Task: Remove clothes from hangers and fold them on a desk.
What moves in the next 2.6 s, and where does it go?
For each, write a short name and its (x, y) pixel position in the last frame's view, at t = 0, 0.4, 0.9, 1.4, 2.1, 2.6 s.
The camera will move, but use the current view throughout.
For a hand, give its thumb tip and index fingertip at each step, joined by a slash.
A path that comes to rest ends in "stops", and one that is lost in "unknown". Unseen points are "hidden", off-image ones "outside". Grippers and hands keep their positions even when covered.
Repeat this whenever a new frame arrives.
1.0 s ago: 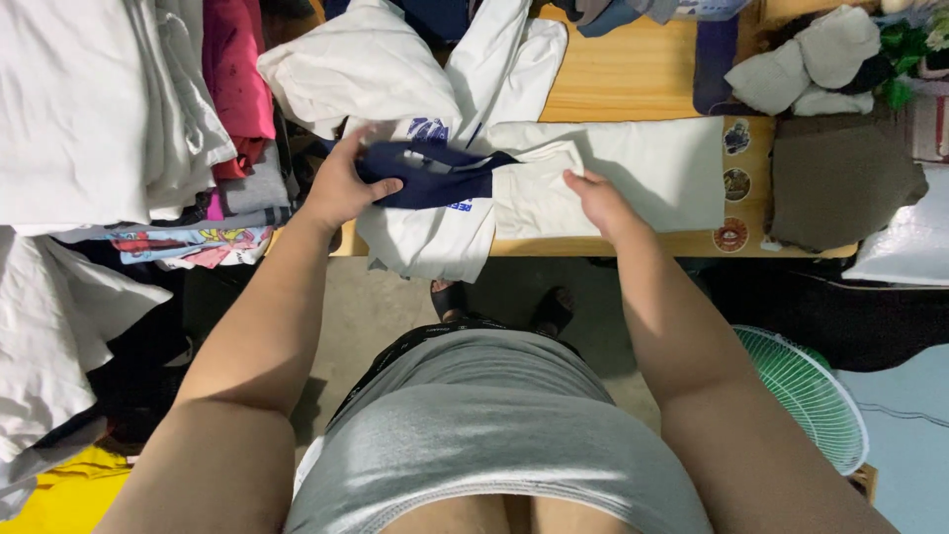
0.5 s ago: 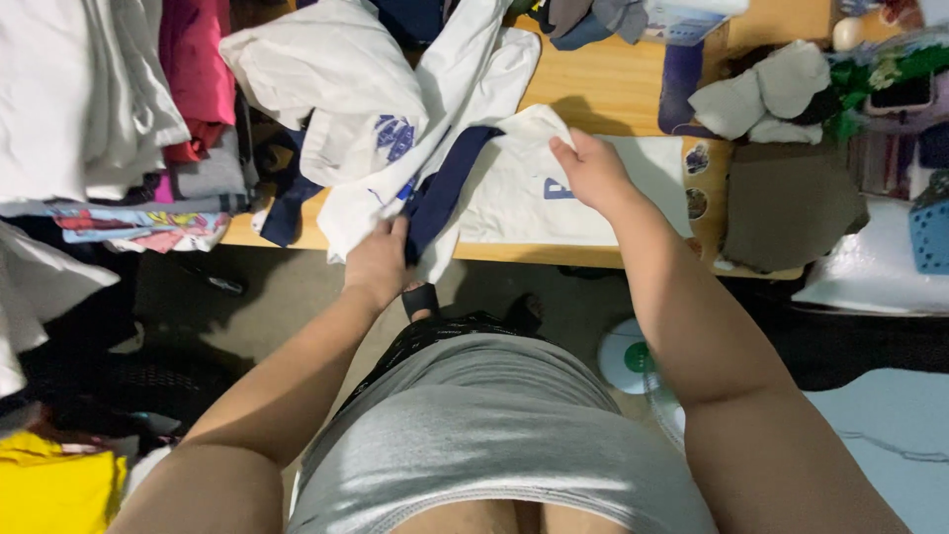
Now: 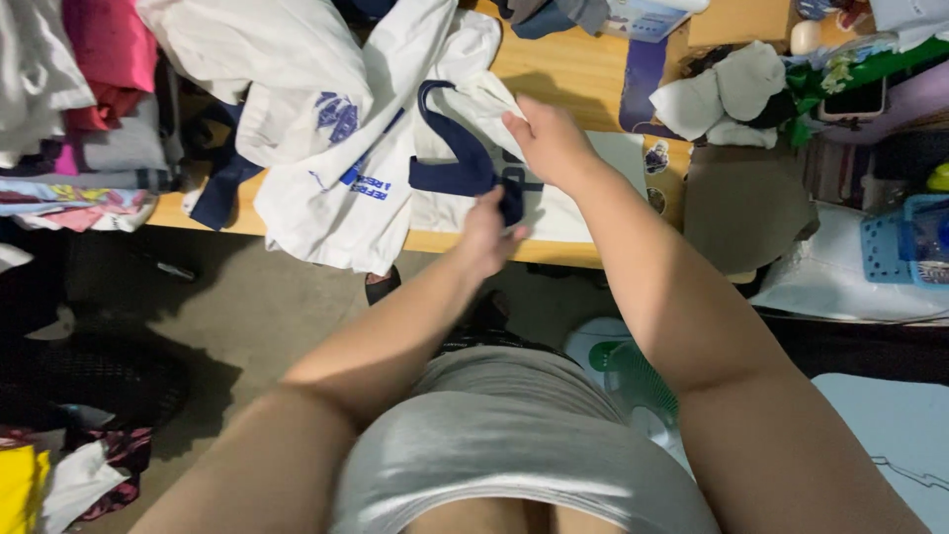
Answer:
left hand: (502, 187)/(510, 188) (497, 193)/(516, 205) (497, 176)/(522, 176) (422, 213)/(412, 213) (438, 179)/(436, 154) (485, 192)/(462, 140)
right hand: (504, 118)/(523, 124) (488, 166)/(491, 152) (496, 189)/(476, 174) (480, 230)/(463, 197) (526, 249)/(521, 212) (511, 201)/(517, 180)

